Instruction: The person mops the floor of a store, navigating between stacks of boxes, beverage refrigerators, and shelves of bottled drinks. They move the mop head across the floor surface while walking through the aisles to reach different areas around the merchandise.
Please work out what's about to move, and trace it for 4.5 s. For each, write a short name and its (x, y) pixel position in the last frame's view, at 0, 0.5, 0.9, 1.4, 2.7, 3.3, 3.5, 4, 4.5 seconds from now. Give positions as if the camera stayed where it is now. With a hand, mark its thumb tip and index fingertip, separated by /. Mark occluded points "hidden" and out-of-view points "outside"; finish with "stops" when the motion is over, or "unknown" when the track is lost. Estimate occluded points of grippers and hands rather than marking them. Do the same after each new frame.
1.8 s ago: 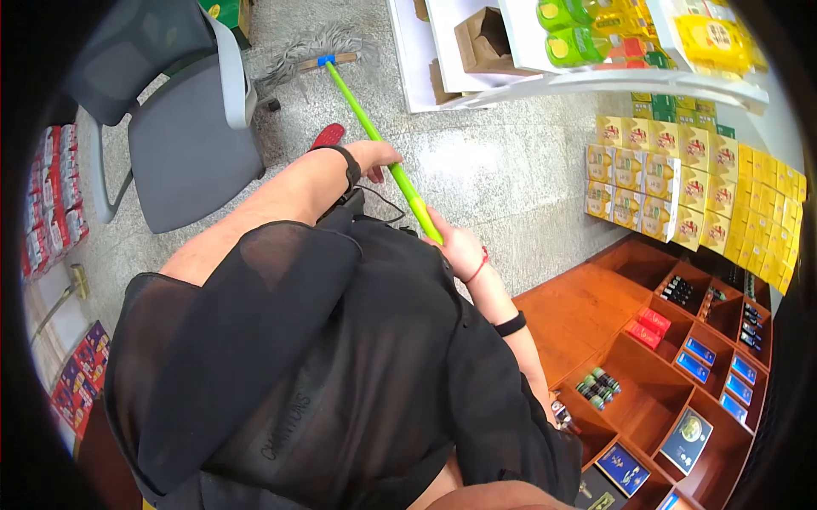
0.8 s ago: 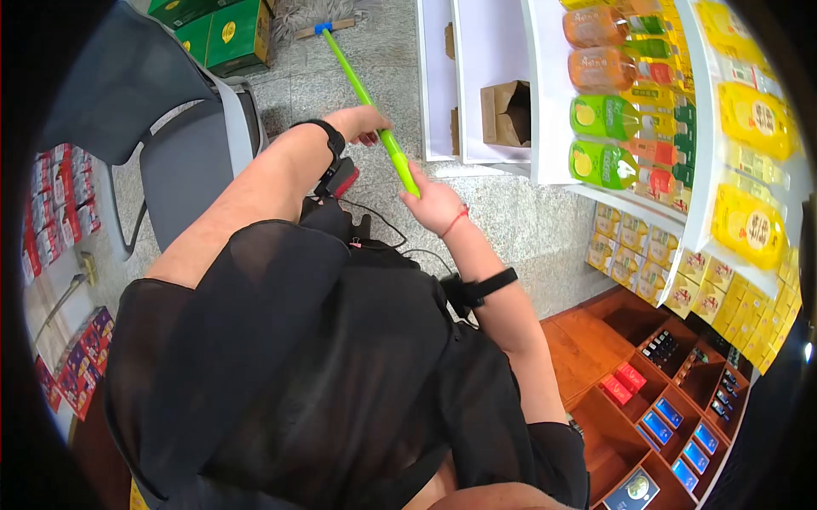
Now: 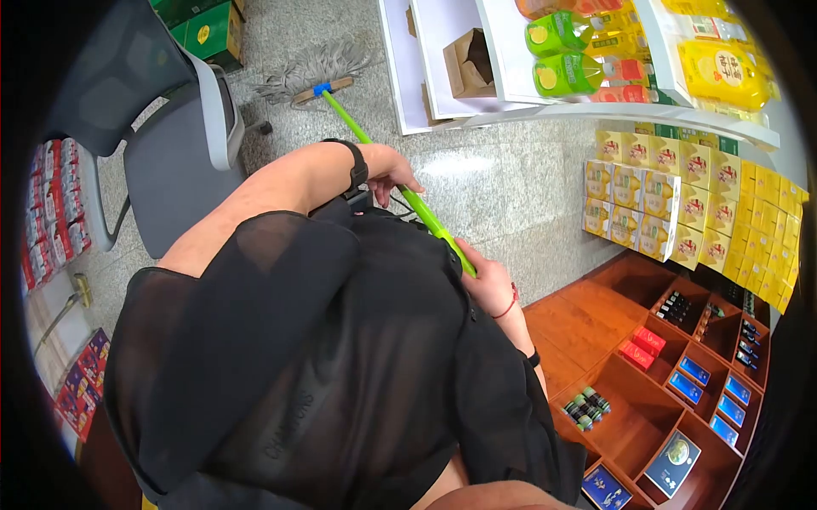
string mop with green handle: (361, 135) (343, 36) outside outside outside outside outside outside outside
left hand: (421, 191)/(394, 195) (387, 68)/(370, 81) outside outside/(354, 6) outside outside outside outside outside
right hand: (459, 271)/(461, 239) (413, 115)/(416, 89) outside outside outside outside outside outside outside

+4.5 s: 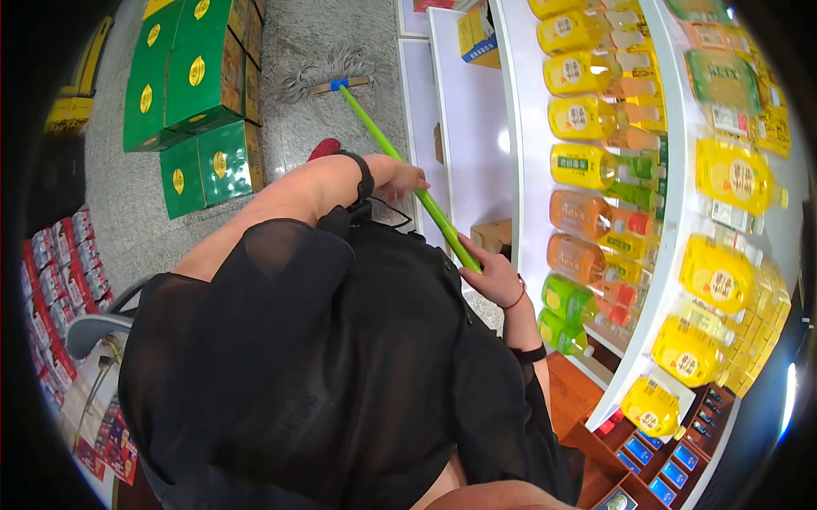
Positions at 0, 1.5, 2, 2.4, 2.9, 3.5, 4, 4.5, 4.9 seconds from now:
string mop with green handle: (386, 145) (376, 71) (373, 40) outside outside outside outside outside outside
left hand: (425, 187)/(419, 185) (417, 129)/(400, 136) (414, 98)/(399, 109) (376, 16)/(377, 21) outside (392, 30)/(377, 39) (394, 25)/(379, 37) outside outside
right hand: (463, 273)/(463, 237) (445, 199)/(451, 169) (438, 146)/(449, 118) (380, 1)/outside outside (391, 38)/(407, 26) (397, 35)/(411, 20) outside outside

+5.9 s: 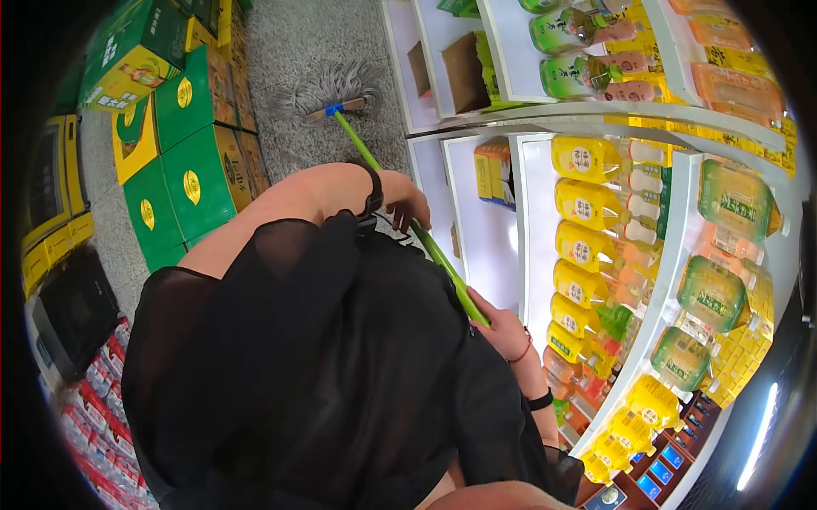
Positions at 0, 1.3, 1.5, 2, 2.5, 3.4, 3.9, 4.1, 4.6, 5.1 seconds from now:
string mop with green handle: (373, 163) outside outside (340, 47) (351, 21) outside outside outside outside outside
left hand: (427, 227)/(420, 227) (327, 14)/(327, 13) (336, 25)/(333, 29) (393, 104)/(382, 112) (394, 75)/(382, 85) outside (374, 4)/(359, 12) (380, 8)/(371, 20) outside outside
right hand: (472, 323)/(472, 288) (322, 16)/(336, 3) (329, 28)/(343, 13) (408, 163)/(419, 135) (408, 114)/(420, 93) outside outside (403, 7)/outside outside outside

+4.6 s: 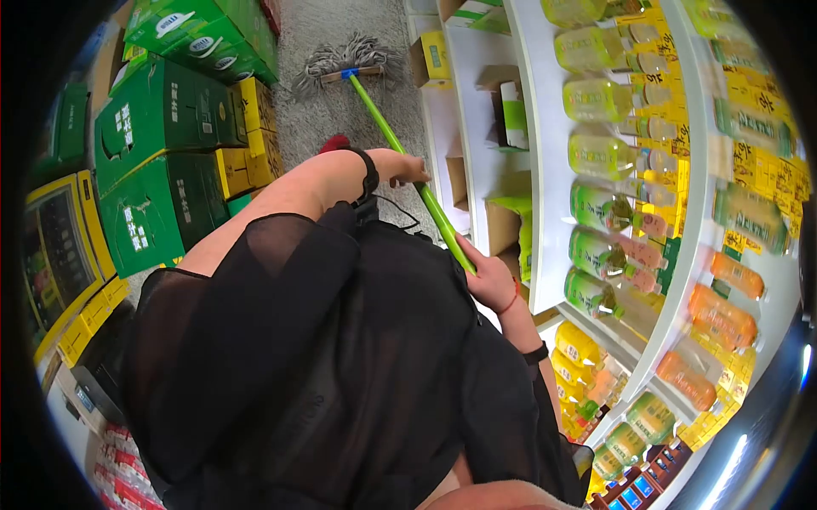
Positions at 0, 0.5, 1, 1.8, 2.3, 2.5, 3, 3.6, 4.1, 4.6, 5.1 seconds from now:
string mop with green handle: (393, 142) (339, 6) (344, 5) (396, 57) outside outside outside outside outside outside outside
left hand: (428, 182)/(417, 177) (359, 35)/(358, 34) (379, 37)/(366, 40) (431, 120)/(418, 124) (406, 16)/(402, 22) outside outside (408, 15)/(396, 25) (430, 22)/(424, 36) outside outside
right hand: (458, 270)/(460, 235) (363, 62)/(373, 40) (375, 61)/(386, 41) (451, 177)/(462, 145) (412, 25)/(424, 11) outside outside (423, 20)/(432, 7) (477, 33)/(477, 17) outside outside

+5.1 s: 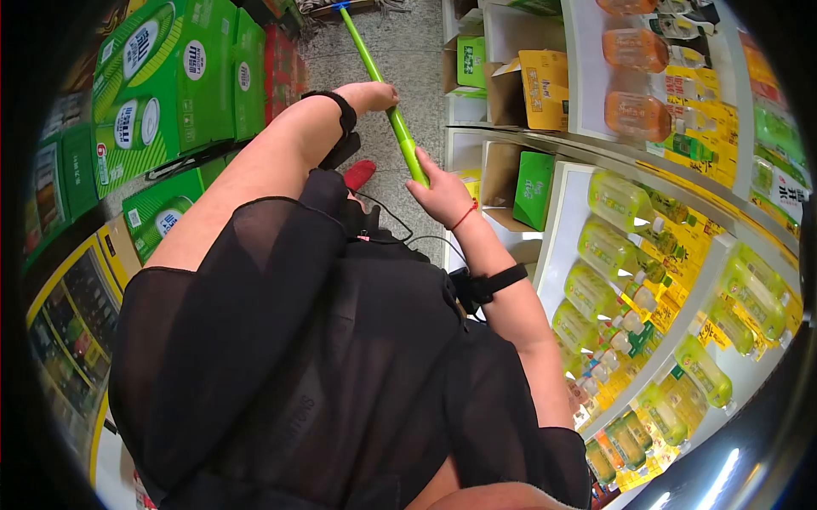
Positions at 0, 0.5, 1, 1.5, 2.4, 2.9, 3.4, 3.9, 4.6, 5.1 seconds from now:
string mop with green handle: (374, 73) (395, 127) (430, 220) (432, 173) (428, 1) (449, 70) (468, 91) outside outside outside
left hand: (399, 102)/(397, 96) (424, 169)/(412, 161) (462, 276)/(439, 267) (463, 230)/(448, 225) (443, 41)/(432, 38) (469, 116)/(453, 118) (491, 162)/(469, 160) (466, 41)/(456, 43) outside (475, 34)/(459, 37)
right hand: (411, 184)/(422, 150) (440, 270)/(450, 233) (474, 374)/(484, 347) (479, 336)/(488, 308) (463, 80)/(476, 59) (493, 196)/(505, 165) (524, 258)/(535, 226) (502, 78)/(508, 62) outside (506, 65)/(513, 44)

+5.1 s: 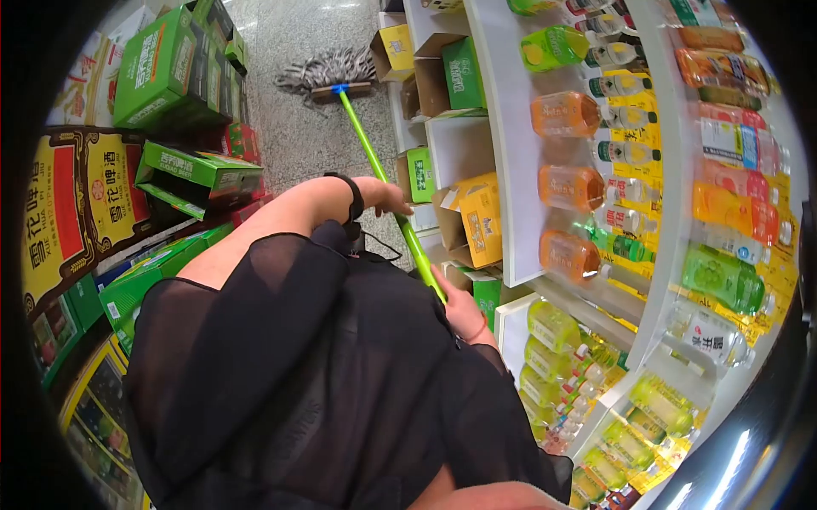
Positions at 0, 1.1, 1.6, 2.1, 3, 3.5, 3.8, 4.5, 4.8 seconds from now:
string mop with green handle: (377, 166) (348, 51) (336, 17) (346, 80) outside outside outside outside outside
left hand: (412, 214)/(400, 210) (378, 85)/(372, 88) (361, 47)/(356, 49) (393, 123)/(387, 128) (358, 19)/(350, 31) outside outside/(333, 9) (413, 40)/(392, 51) (403, 16)/(387, 28)
right hand: (431, 299)/(437, 265) (390, 122)/(397, 96) (364, 71)/(373, 51) (441, 182)/(437, 151) (389, 25)/(391, 13) outside outside (444, 50)/(451, 39) (428, 22)/(436, 12)

